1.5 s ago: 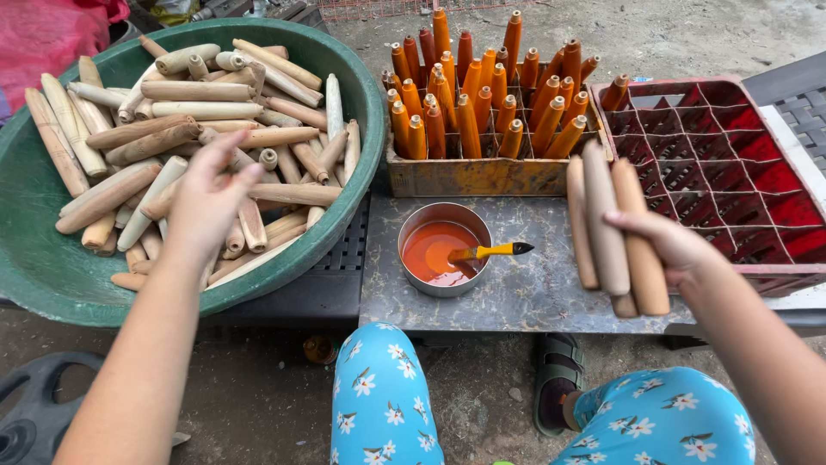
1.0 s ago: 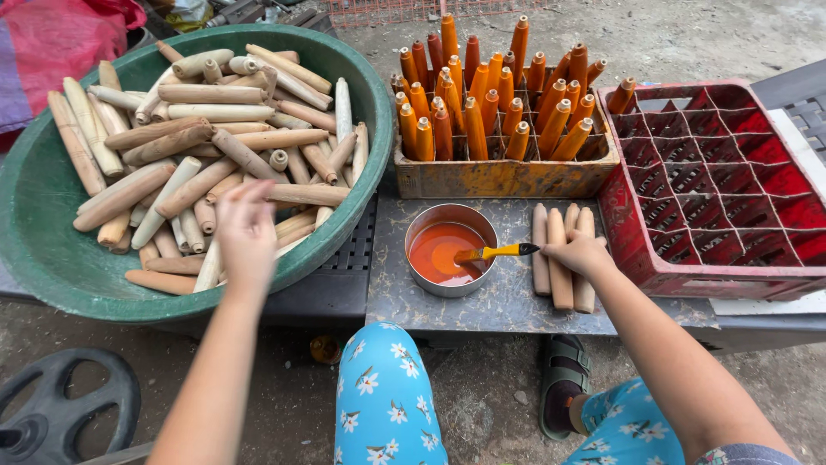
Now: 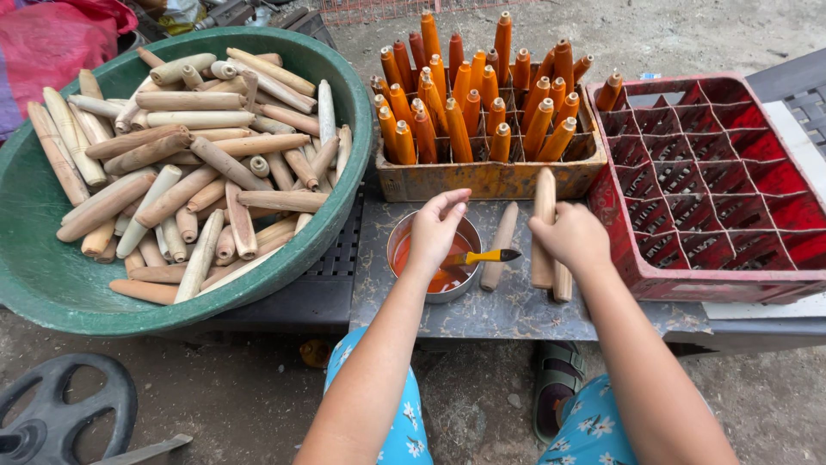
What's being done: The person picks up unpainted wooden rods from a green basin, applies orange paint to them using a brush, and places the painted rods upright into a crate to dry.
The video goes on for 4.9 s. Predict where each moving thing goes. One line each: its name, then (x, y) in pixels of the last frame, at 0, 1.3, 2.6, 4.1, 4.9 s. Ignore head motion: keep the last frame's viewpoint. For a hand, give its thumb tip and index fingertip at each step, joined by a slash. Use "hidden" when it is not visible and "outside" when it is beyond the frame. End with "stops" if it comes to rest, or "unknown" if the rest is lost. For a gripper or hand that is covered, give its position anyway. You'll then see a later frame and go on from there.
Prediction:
tan wooden rod: (543, 227) (408, 240) stops
yellow-handled paintbrush: (483, 257) (453, 244) (453, 244) (462, 242) (475, 210)
left hand: (465, 203)/(469, 187) (404, 219)/(396, 195) (383, 214)/(377, 203) (388, 210)/(381, 208) (389, 211)/(389, 201)
right hand: (533, 221)/(552, 212) (454, 248)/(460, 241) (456, 239)/(461, 237) (477, 234)/(475, 238) (511, 204)/(497, 207)

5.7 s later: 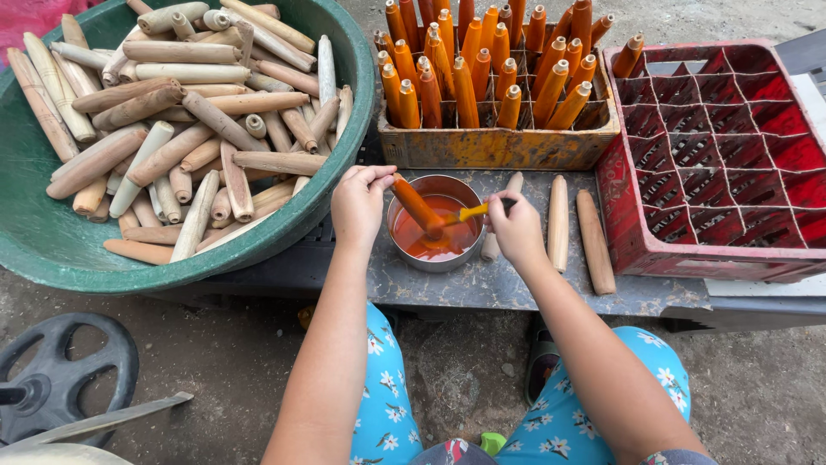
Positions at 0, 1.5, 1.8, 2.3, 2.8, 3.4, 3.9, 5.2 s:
yellow-handled paintbrush: (472, 212) (468, 214) (482, 192) (481, 192) (476, 177) (477, 217) (479, 205) (478, 185)
right hand: (492, 197)/(487, 204) (476, 204)/(480, 205) (520, 178)/(507, 184) (514, 182)/(505, 187) (518, 166)/(504, 173) (487, 195)/(494, 199) (489, 194)/(493, 196) (518, 174)/(505, 179)

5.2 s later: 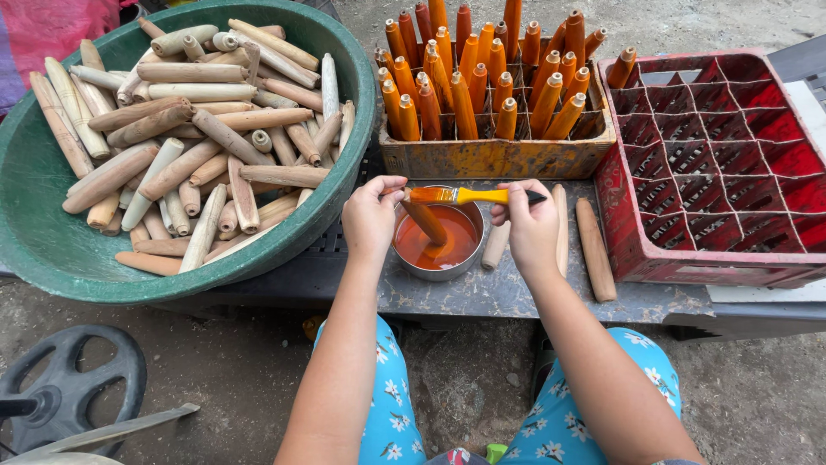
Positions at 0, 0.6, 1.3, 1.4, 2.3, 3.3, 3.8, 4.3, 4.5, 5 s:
tan wooden rod: (423, 217) (425, 219) (428, 224) (427, 224) (417, 219) (398, 201) (393, 200) (593, 67) (646, 51) (603, 94)
yellow-handled paintbrush: (476, 195) (489, 193) (486, 203) (490, 198) (473, 224) (478, 232) (478, 231) (483, 232) (481, 225) (472, 230)
left hand: (399, 190)/(402, 179) (403, 194)/(407, 176) (408, 194)/(394, 150) (409, 195)/(392, 150) (391, 190)/(385, 168) (380, 169)/(374, 168) (375, 170)/(368, 171) (571, 19)/(568, 10) outside (615, 75)/(627, 69)
right hand: (515, 184)/(502, 188) (527, 181)/(515, 186) (522, 186)/(511, 193) (528, 184)/(517, 190) (484, 214)/(485, 221) (486, 230)/(487, 225) (487, 232)/(488, 225) (484, 234)/(488, 230) (486, 232)/(487, 224) (488, 225)/(489, 218)

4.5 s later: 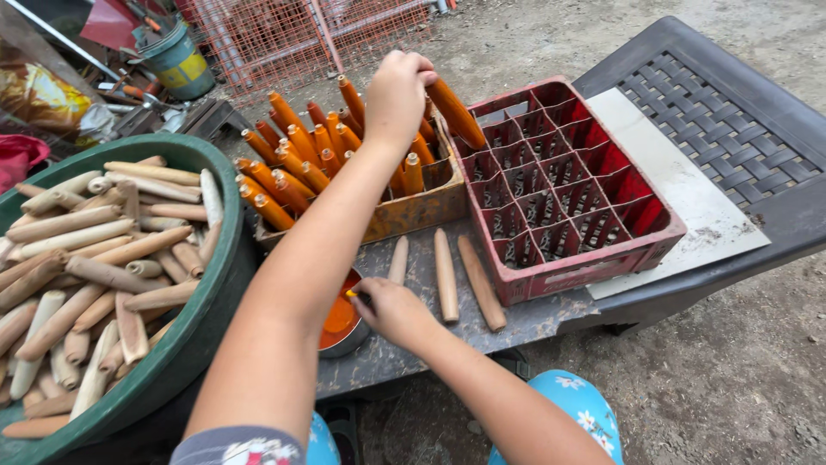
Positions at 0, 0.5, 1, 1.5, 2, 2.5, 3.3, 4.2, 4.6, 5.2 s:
tan wooden rod: (454, 111) (456, 144) (468, 145) stops
grey-brown wooden rod: (396, 269) (396, 269) (401, 278) (410, 238) (252, 308) (284, 305) (287, 309) (272, 320) (277, 318) (283, 317)
yellow-handled paintbrush: (351, 294) (348, 300) (344, 305) (341, 310) (343, 294) (360, 266) (365, 280) (353, 295) (335, 280) (356, 295)
left hand: (430, 72)/(427, 72) (449, 131)/(458, 124) (410, 250)/(402, 241) (406, 220)/(413, 192) (258, 293)/(237, 273) (270, 285)/(271, 273) (267, 288)/(266, 283) (262, 296)/(267, 288) (267, 294)/(269, 288) (271, 295)/(272, 287)
right hand: (355, 301)/(359, 292) (360, 293)/(364, 284) (351, 345)/(343, 331) (358, 338)/(345, 318) (350, 305)/(352, 293) (391, 249)/(387, 254) (372, 269)/(382, 271) (354, 284)/(365, 283) (358, 266)/(357, 269) (359, 289)/(368, 289)

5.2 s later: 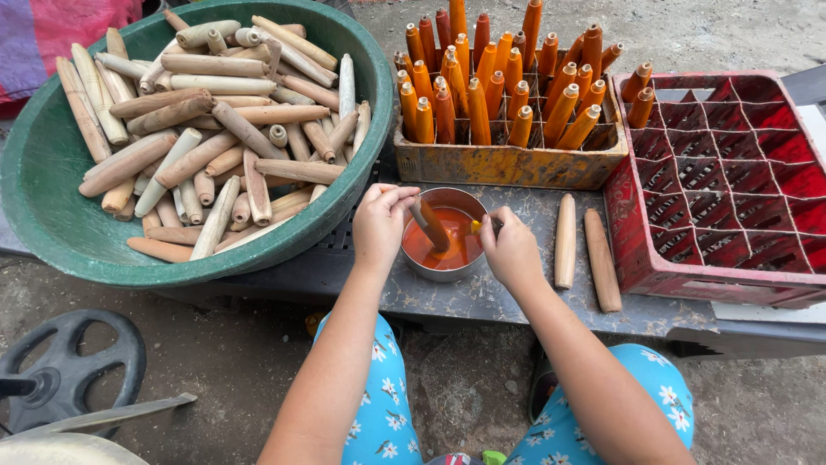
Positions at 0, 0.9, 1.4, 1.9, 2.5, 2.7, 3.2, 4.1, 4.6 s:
yellow-handled paintbrush: (478, 227) (482, 220) (474, 233) (501, 199) (505, 199) (500, 204) (495, 215) (484, 225) (484, 209)
left hand: (412, 199)/(414, 191) (406, 197)/(407, 176) (405, 197)/(410, 188) (415, 199)/(411, 184) (419, 199)/(417, 186) (418, 198)/(421, 185) (420, 197)/(417, 183) (406, 194)/(396, 186) (396, 190)/(391, 185)
right hand: (485, 223)/(490, 225) (507, 204)/(499, 210) (487, 221)/(490, 224) (550, 192)/(533, 196) (554, 190)/(538, 194) (548, 192)/(533, 197) (529, 199)/(517, 207) (495, 217)/(499, 221) (519, 200)/(506, 205)

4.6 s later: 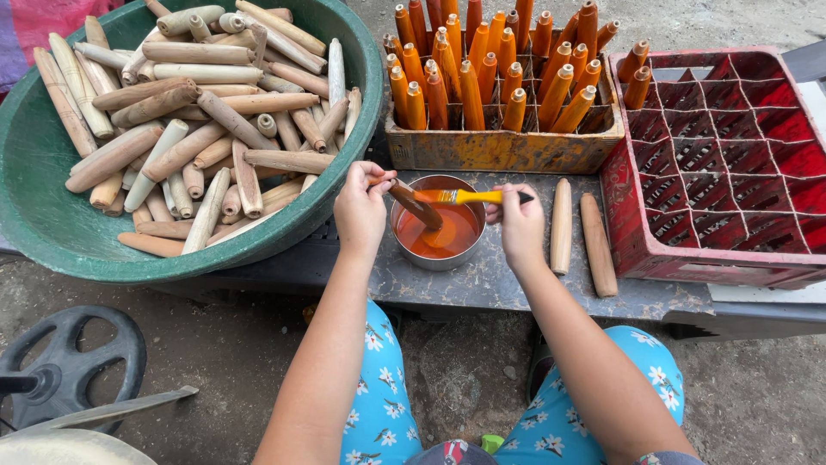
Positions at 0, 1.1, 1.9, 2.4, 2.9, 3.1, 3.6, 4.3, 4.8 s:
yellow-handled paintbrush: (475, 196) (473, 213) (476, 199) (475, 192) (477, 200) (475, 215) (484, 189) (479, 203) (464, 225)
left hand: (385, 180)/(379, 175) (390, 182)/(387, 176) (401, 188)/(386, 144) (404, 189)/(390, 145) (401, 189)/(389, 147) (399, 186)/(389, 149) (396, 189)/(381, 142) (397, 190)/(378, 144) (385, 185)/(371, 158)
right hand: (509, 187)/(498, 193) (491, 198)/(490, 205) (507, 185)/(497, 191) (509, 182)/(498, 186) (502, 187)/(495, 194) (492, 201)/(492, 207) (528, 181)/(514, 185) (504, 188)/(496, 197) (477, 215)/(482, 217)

